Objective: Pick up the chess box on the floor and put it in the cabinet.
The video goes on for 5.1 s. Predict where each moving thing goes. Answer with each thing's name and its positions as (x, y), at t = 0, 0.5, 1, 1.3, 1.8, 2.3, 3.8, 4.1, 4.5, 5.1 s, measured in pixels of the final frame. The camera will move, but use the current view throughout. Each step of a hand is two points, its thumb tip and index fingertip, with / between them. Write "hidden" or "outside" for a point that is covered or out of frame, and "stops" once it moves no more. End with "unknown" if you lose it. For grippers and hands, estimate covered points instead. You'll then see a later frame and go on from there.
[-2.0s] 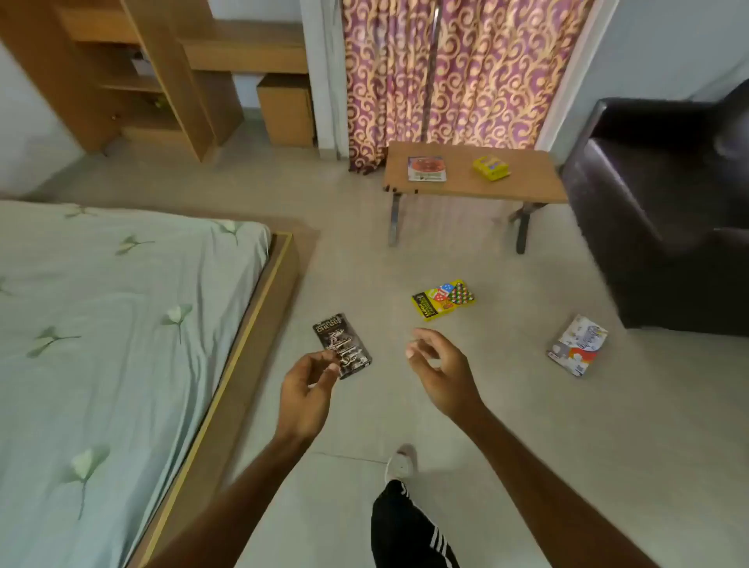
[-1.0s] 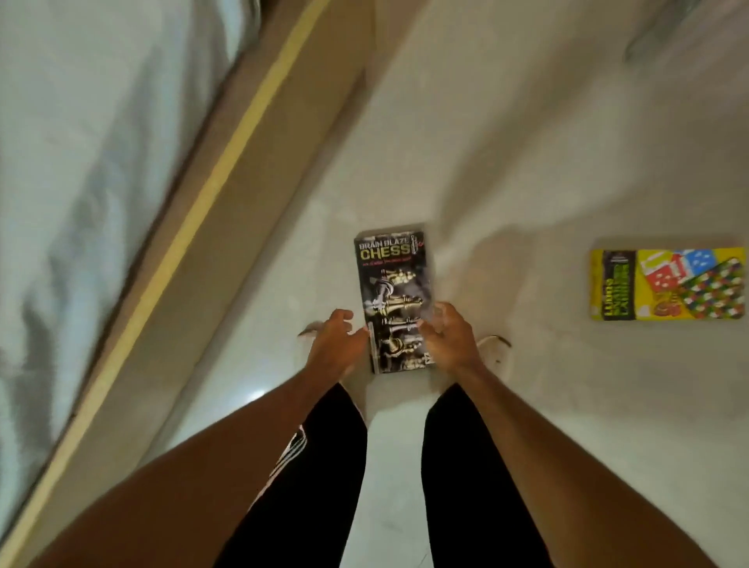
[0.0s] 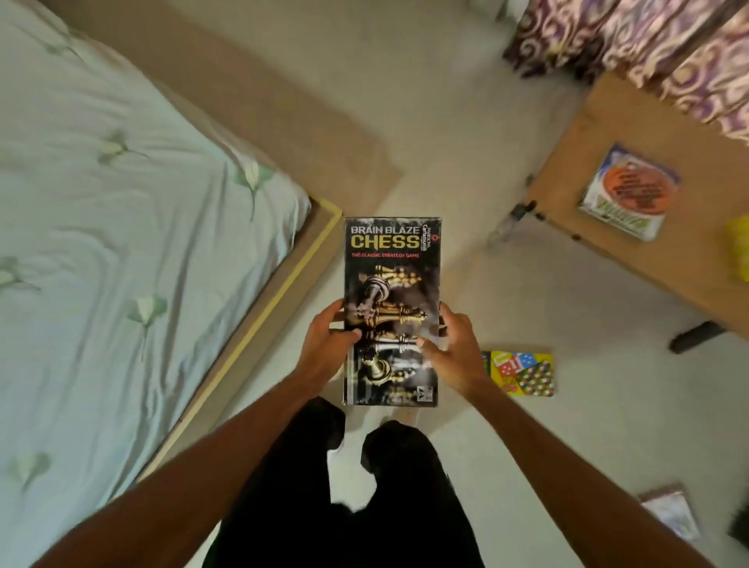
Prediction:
black chess box: (392, 312) (393, 127) outside outside outside outside outside outside outside outside
left hand: (356, 334)/(357, 302) (363, 142)/(346, 85) outside outside outside outside outside outside outside outside
right hand: (419, 338)/(431, 303) (413, 120)/(439, 65) outside outside outside outside outside outside outside outside

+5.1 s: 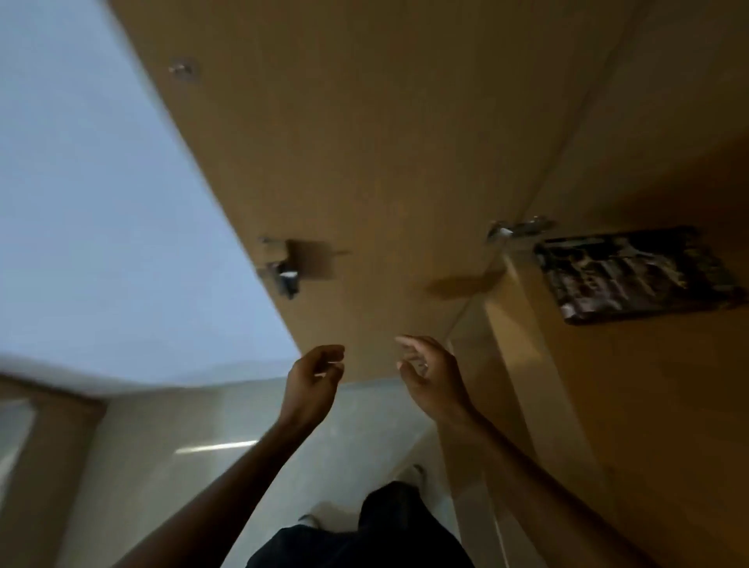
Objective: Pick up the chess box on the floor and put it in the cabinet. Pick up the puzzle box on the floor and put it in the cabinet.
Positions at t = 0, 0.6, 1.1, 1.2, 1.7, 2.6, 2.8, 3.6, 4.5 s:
left hand: (339, 366)/(346, 352) outside outside unknown
right hand: (401, 361)/(398, 337) outside outside outside unknown

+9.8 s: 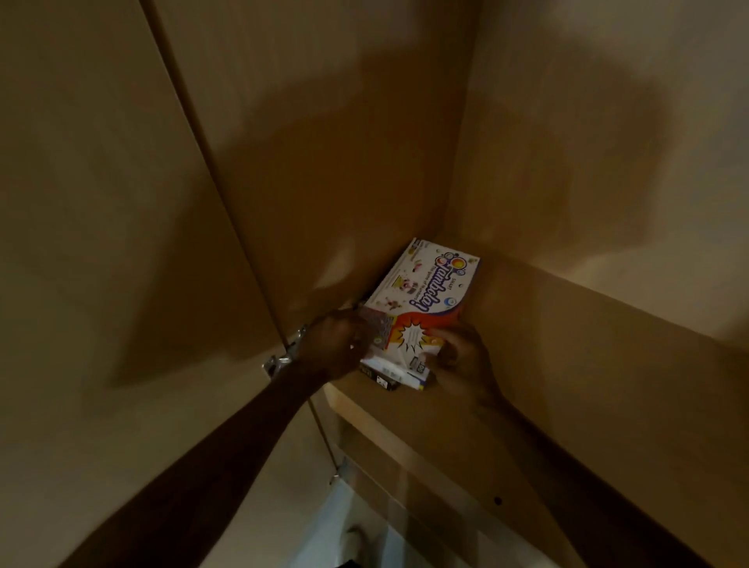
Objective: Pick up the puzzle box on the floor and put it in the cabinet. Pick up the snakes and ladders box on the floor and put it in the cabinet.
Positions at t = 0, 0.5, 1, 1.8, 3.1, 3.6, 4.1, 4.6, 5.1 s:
white Tambola game box: (418, 307) (405, 296) (408, 304) stops
left hand: (370, 349)/(374, 339) (337, 359)/(357, 331) (309, 489)/(306, 464) unknown
right hand: (420, 359)/(427, 334) (394, 375)/(387, 355) (377, 455)/(369, 431) unknown

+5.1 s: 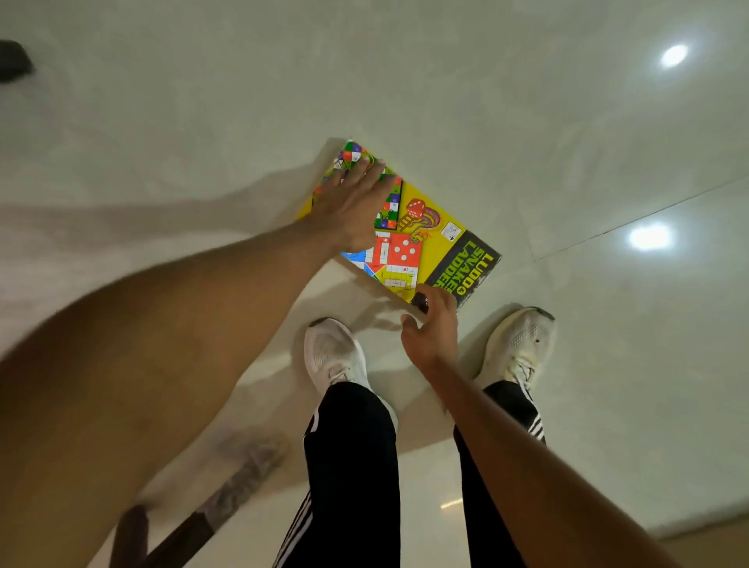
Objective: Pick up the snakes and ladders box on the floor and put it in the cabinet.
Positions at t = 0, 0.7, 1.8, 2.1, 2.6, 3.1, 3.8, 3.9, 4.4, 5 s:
yellow Ludo snakes and ladders box: (400, 230) (417, 209) hidden hidden hidden hidden outside outside outside outside
left hand: (361, 227)/(388, 172) (338, 249)/(334, 214) unknown
right hand: (407, 319)/(417, 290) (454, 260)/(452, 225) unknown

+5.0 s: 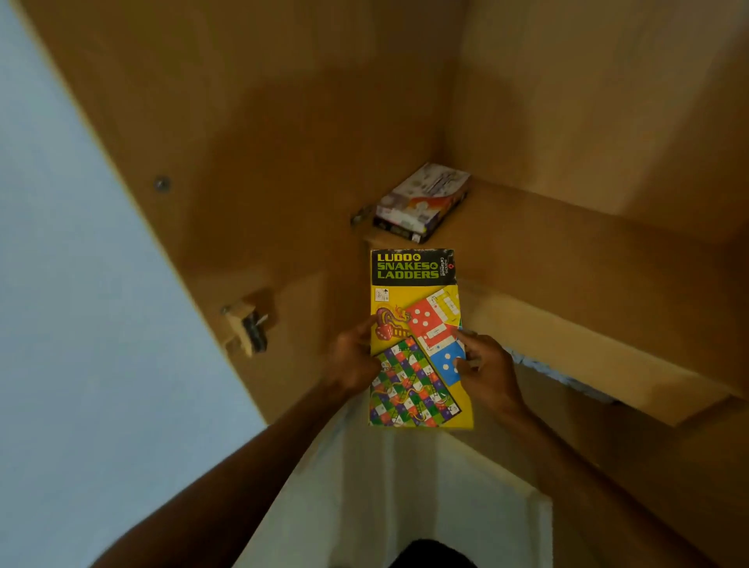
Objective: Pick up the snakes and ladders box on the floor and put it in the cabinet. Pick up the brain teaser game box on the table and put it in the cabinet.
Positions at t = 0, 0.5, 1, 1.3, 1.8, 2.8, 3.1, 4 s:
yellow Ludo snakes and ladders box: (418, 338) (435, 217) (435, 180) (434, 175) (433, 170) hidden hidden hidden
left hand: (389, 363)/(393, 324) (412, 222)/(415, 207) (400, 205)/(405, 194) (395, 205)/(400, 195) (394, 219)/(394, 210) outside unknown
right hand: (457, 361)/(455, 332) (462, 228)/(460, 220) (442, 205)/(443, 194) (427, 214)/(429, 204) (434, 215)/(432, 208) outside unknown

